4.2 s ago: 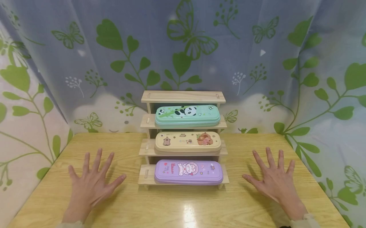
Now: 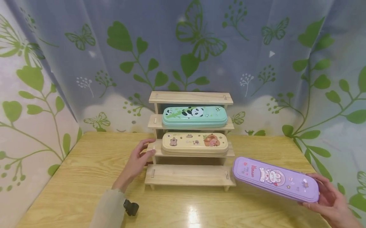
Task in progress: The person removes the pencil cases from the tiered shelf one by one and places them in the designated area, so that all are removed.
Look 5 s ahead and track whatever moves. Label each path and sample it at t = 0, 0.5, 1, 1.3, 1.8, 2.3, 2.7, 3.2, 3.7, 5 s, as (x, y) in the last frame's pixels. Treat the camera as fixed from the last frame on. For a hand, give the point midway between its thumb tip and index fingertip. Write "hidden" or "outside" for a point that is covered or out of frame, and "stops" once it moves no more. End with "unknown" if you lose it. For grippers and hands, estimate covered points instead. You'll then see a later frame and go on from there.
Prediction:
purple bunny pencil case: (276, 181) (281, 164) (266, 159) (255, 159) (252, 164) stops
cream capybara pencil case: (195, 142) (195, 142) (195, 142) (195, 142) (195, 142) (195, 142) (195, 143) (194, 145) (195, 147) (247, 156)
right hand: (298, 185) (298, 176) (272, 169) (262, 170) (260, 164) (234, 149) (220, 143) (216, 143) (216, 150) (267, 164)

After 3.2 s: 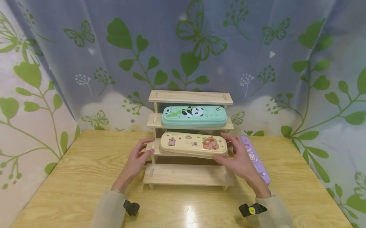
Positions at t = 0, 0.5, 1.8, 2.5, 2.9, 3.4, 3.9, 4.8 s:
cream capybara pencil case: (194, 144) (195, 147) (248, 156) (282, 154) (287, 158) (283, 158) (281, 162) (281, 162)
right hand: (215, 143) (216, 150) (266, 164) (294, 166) (294, 164) (292, 168) (285, 171) (243, 136)

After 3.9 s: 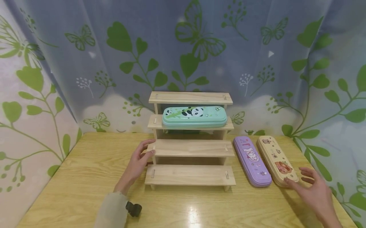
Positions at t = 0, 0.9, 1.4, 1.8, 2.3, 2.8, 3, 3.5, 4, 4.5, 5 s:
mint green panda pencil case: (194, 117) (194, 117) (194, 117) (195, 117) (192, 121) (193, 121) (193, 124) (204, 128) (224, 134) (246, 139) (272, 143)
right hand: (286, 170) (243, 135) (223, 122) (217, 119) (215, 120) (214, 123) (215, 126) (225, 134) (243, 143) (264, 152) (287, 161)

